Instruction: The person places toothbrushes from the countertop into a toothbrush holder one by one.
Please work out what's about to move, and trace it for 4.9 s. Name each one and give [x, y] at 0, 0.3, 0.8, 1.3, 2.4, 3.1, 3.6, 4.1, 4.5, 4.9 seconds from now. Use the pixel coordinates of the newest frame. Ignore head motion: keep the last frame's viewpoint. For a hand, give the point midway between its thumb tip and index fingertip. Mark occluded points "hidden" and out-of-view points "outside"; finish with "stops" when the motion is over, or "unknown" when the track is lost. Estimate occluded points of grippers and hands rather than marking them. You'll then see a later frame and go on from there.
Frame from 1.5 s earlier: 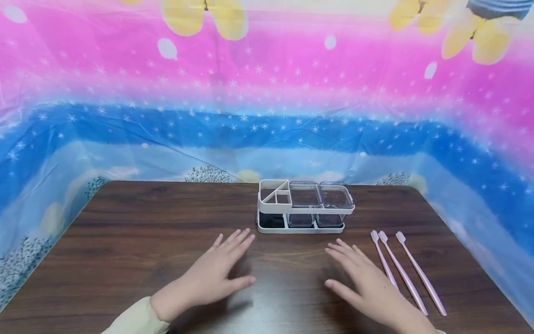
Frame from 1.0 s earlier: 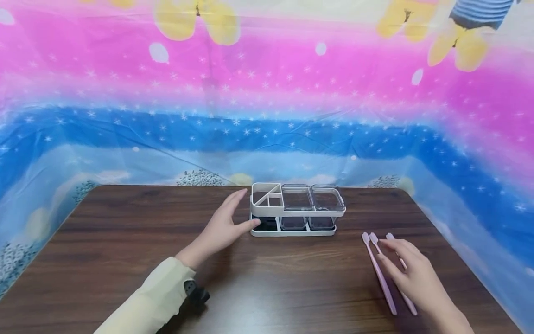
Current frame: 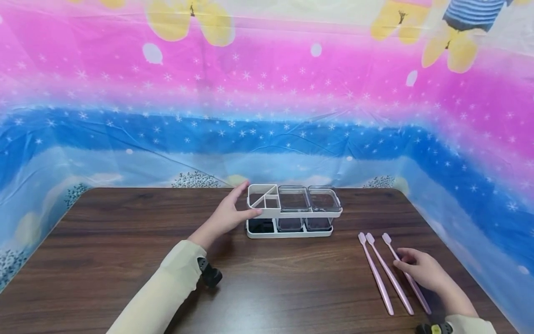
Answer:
pink toothbrush: [407, 274] [407, 273] [404, 264] [367, 218] [287, 163] [273, 193] [269, 197] stops
right hand: [384, 250] [385, 252] [384, 244] [350, 203] [282, 156] [266, 184] [264, 190] [262, 190] [262, 189] [290, 188]

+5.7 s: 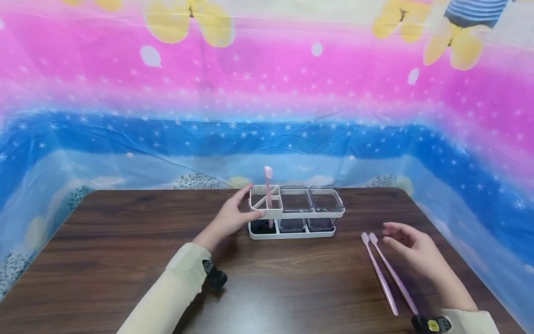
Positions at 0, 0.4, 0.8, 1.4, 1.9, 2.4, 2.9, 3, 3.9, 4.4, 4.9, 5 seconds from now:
pink toothbrush: [395, 275] [395, 275] [395, 274] [393, 264] [361, 203] [320, 169] [293, 176] [289, 181] [279, 201] stops
right hand: [371, 228] [372, 247] [372, 252] [374, 242] [350, 188] [313, 157] [290, 163] [286, 169] [274, 192] [273, 189] [275, 187] [281, 185]

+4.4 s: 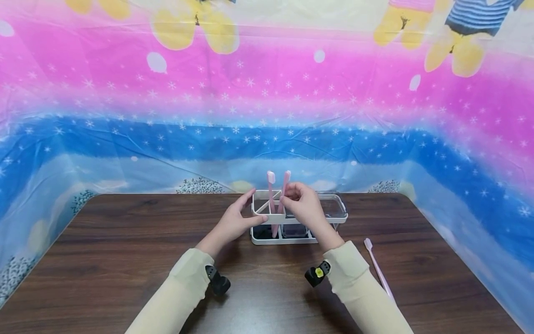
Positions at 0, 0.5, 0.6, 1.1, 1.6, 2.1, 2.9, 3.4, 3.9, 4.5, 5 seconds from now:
pink toothbrush: [382, 277] [382, 277] [382, 277] [382, 277] [382, 277] [384, 281] [383, 264] [355, 197] [313, 174] [284, 192] [279, 207]
right hand: [276, 194] [278, 191] [283, 189] [354, 203] [372, 246] [365, 258] [365, 242] [341, 183] [305, 164] [278, 181] [271, 198]

